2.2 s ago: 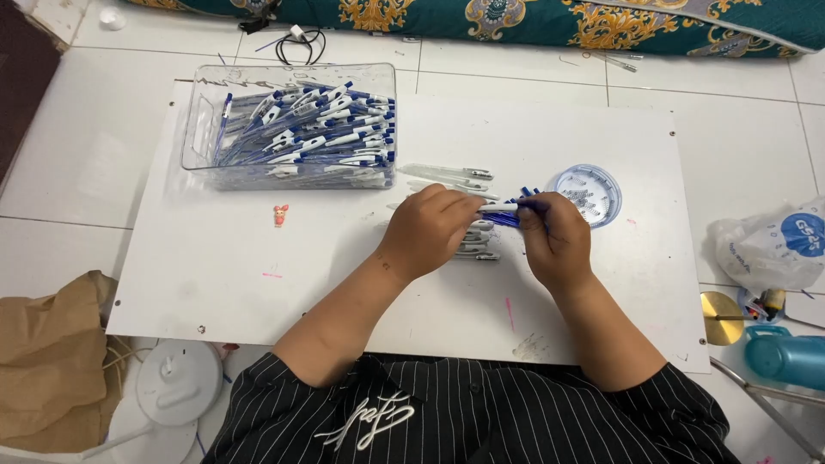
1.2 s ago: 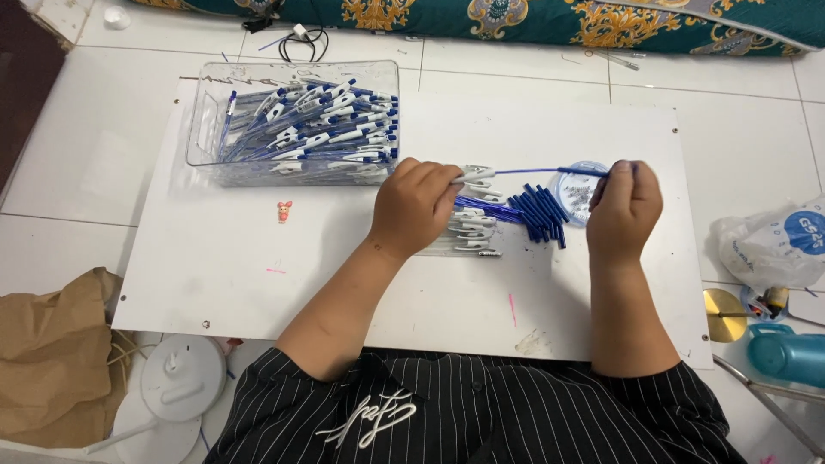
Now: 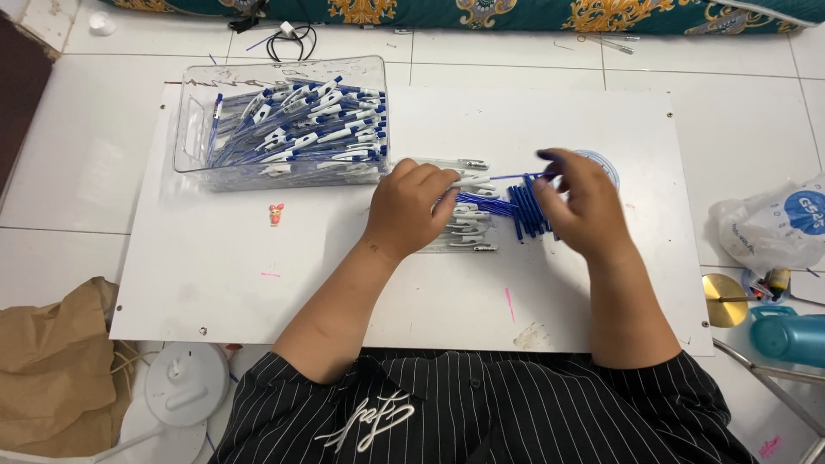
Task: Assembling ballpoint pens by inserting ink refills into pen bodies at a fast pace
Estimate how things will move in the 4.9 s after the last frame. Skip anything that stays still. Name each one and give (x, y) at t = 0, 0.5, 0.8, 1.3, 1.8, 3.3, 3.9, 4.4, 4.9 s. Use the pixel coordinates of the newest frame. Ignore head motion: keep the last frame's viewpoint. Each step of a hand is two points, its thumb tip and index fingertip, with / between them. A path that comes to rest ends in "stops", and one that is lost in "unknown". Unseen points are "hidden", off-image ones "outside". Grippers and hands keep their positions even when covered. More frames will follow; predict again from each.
clear pen with white clip: (446, 184) (420, 166) (429, 171) (449, 190) (447, 194) (442, 215) (407, 281) (402, 277) (440, 259)
clear pen with white clip: hidden hidden hidden hidden hidden hidden hidden (324, 109) (346, 120)
thin blue ink refill: (508, 177) (503, 168) (477, 186) hidden hidden hidden hidden hidden hidden
left hand: (452, 189)/(457, 178) (424, 170)/(429, 158) (432, 176)/(437, 162) (448, 189)/(465, 182) (452, 188)/(464, 195) (441, 204)/(446, 195) (314, 132)/(313, 116) (316, 109)/(323, 98) (365, 114)/(374, 111)
right hand: (537, 181)/(539, 155) (547, 174)/(539, 166) (517, 193)/(508, 183) (495, 202)/(488, 190) (493, 211)/(485, 198) (592, 175)/(605, 172) (564, 181)/(576, 173) (433, 307)/(407, 289) (449, 270)/(441, 260)

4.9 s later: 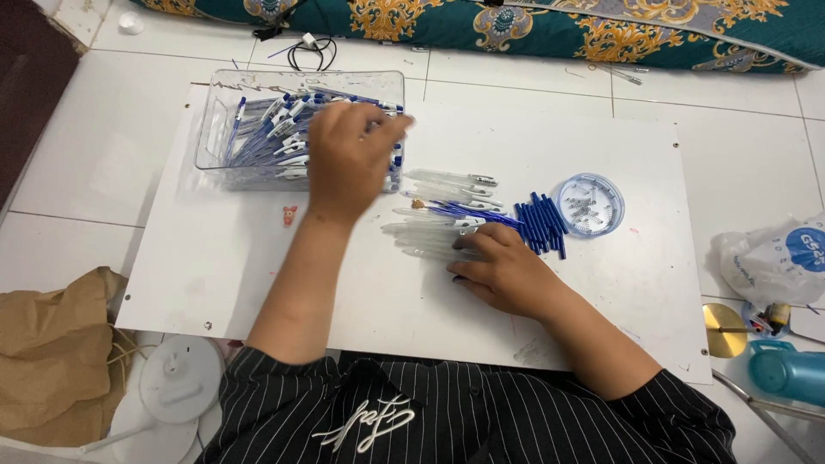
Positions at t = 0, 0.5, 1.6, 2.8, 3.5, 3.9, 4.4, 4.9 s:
clear pen with white clip: (376, 126) (483, 226) (481, 217) (460, 192) (467, 203) (480, 213) (480, 214) hidden
left hand: (395, 122)/(404, 120) (492, 242)/(508, 198) (463, 223)/(485, 208) (444, 190)/(465, 185) (449, 188)/(468, 186) (468, 202)/(480, 210) (474, 206)/(480, 215) (452, 200)/(473, 192)
right hand: (459, 279)/(452, 269) (500, 241)/(492, 227) (538, 206)/(532, 214) (536, 204)/(532, 197) (512, 222)/(510, 202) (503, 226)/(498, 214) (497, 228)/(494, 215) (528, 207)/(518, 203)

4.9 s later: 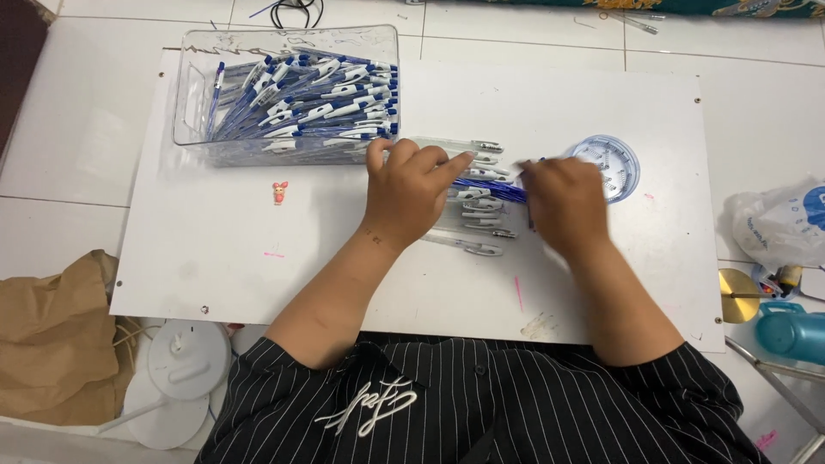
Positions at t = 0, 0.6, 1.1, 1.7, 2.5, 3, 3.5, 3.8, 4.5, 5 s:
clear pen with white clip: hidden hidden hidden (306, 64) (475, 172) (482, 181) (464, 178) (443, 151) (462, 167) (453, 178)
blue pen plunger tube: hidden hidden hidden hidden hidden hidden hidden (587, 138) (539, 163) hidden
thin blue ink refill: hidden hidden hidden hidden hidden hidden hidden (520, 140) (497, 167) hidden
left hand: (446, 169)/(469, 159) (458, 207)/(458, 191) (382, 104)/(377, 95) (302, 65)/(303, 63) (470, 180)/(492, 150) (463, 184)/(477, 168) (452, 177)/(465, 172) (435, 160)/(444, 148) (456, 174)/(463, 164) (438, 185)/(444, 176)
right hand: (529, 172)/(518, 168) (604, 167)/(611, 154) (593, 148)/(596, 150) (566, 154)/(566, 148) (520, 180)/(516, 159) (534, 176)/(528, 174) (558, 163)/(549, 178) (626, 131)/(608, 151) (569, 146)/(554, 167) (576, 181)/(584, 177)

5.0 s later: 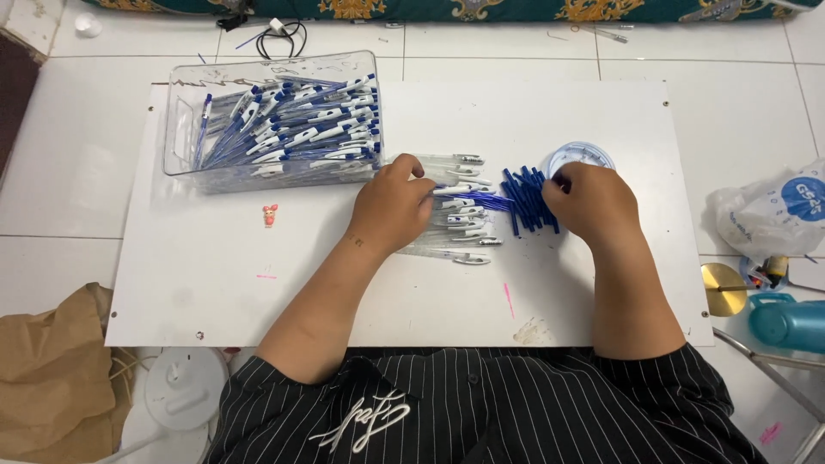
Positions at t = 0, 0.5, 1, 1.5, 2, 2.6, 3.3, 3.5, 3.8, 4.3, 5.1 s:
clear pen with white clip: (438, 192) (455, 200) (459, 197) hidden hidden hidden hidden hidden hidden hidden hidden
clear pen with white clip: hidden hidden hidden hidden hidden (319, 81) (471, 195) (469, 188) (464, 189) (435, 168) (456, 187)
blue pen plunger tube: hidden hidden hidden hidden hidden hidden hidden hidden hidden (584, 147) (509, 167)
thin blue ink refill: hidden hidden hidden hidden hidden hidden hidden hidden hidden (507, 139) (505, 185)
left hand: (424, 199)/(430, 190) (437, 184)/(456, 183) (443, 183)/(455, 185) (427, 197)/(439, 185) (374, 147)/(374, 149) (301, 98)/(318, 74) (470, 204)/(480, 187) (447, 198)/(465, 186) (446, 197)/(463, 187) (427, 176)/(431, 167) (437, 186)/(448, 182)
right hand: (556, 188)/(564, 185) (489, 219)/(481, 203) (491, 216)/(484, 200) (572, 171)/(577, 160) (575, 167)/(587, 160) (548, 162)/(553, 148) (501, 196)/(497, 191) (521, 185)/(513, 188) (521, 188)/(512, 207) (625, 151)/(610, 153) (524, 187)/(515, 176)

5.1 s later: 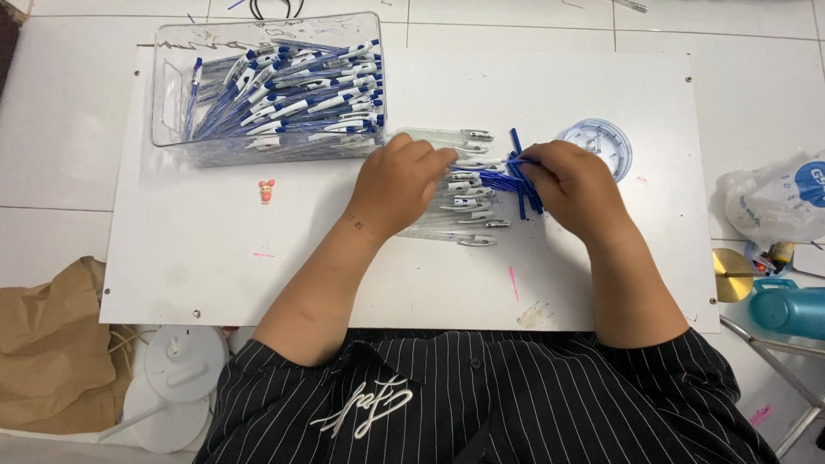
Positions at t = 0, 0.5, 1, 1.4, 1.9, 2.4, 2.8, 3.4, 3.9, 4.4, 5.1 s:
clear pen with white clip: (459, 164) (424, 125) (460, 162) hidden hidden hidden hidden hidden hidden hidden hidden
clear pen with white clip: hidden hidden hidden hidden hidden (316, 66) (458, 172) (464, 178) (454, 175) (433, 154) (423, 144)
thin blue ink refill: (511, 162) (502, 143) hidden hidden hidden hidden hidden hidden hidden hidden hidden
left hand: (438, 162)/(450, 158) (399, 132)/(414, 123) (439, 161)/(457, 158) (441, 188)/(447, 170) (278, 100)/(277, 90) (311, 67)/(315, 63) (454, 177)/(460, 165) (456, 185)/(458, 172) (455, 178)/(458, 165) (428, 162)/(430, 149) (413, 149)/(421, 140)
right hand: (530, 165)/(521, 153) (549, 151)/(538, 141) (519, 162)/(510, 151) (584, 138)/(587, 130) (576, 147)/(582, 142) (555, 138)/(559, 115) (491, 189)/(491, 177) (511, 171)/(506, 182) (550, 152)/(541, 185) (556, 169)/(560, 167) (548, 156)/(538, 144)

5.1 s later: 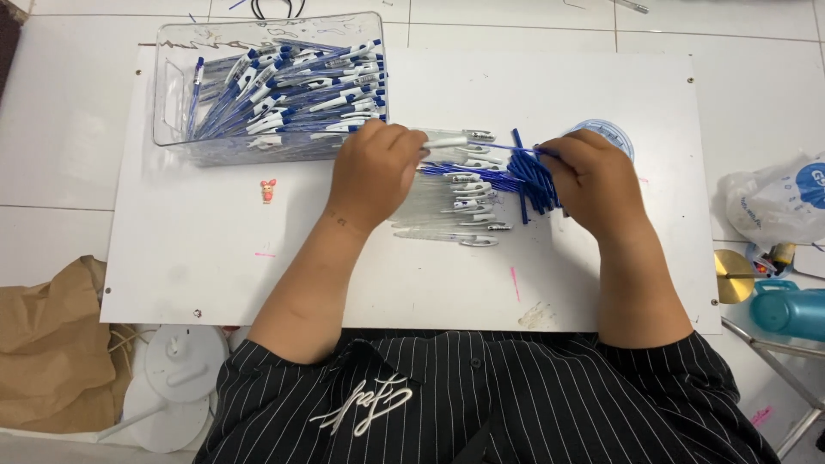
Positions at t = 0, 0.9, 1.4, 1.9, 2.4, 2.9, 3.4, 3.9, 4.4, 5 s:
clear pen with white clip: (425, 143) (456, 172) hidden hidden hidden hidden hidden hidden hidden hidden
clear pen with white clip: hidden hidden hidden hidden (348, 73) (475, 172) (475, 174) (481, 168) (431, 153) (426, 131)
thin blue ink refill: hidden hidden hidden hidden hidden hidden hidden hidden (498, 143) (502, 117)
left hand: (415, 149)/(423, 139) (449, 179)/(454, 170) (428, 164)/(427, 150) (328, 112)/(331, 90) (352, 74)/(357, 64) (480, 184)/(484, 156) (477, 182)/(468, 169) (463, 174)/(461, 162) (434, 156)/(436, 144) (414, 138)/(414, 129)
right hand: (550, 156)/(540, 144) (520, 173)/(510, 164) (580, 160)/(587, 145) (573, 150)/(575, 146) (535, 151)/(538, 135) (519, 173)/(510, 170) (526, 162)/(515, 174) (540, 154)/(527, 169) (587, 122)/(573, 148) (561, 174)/(566, 165)

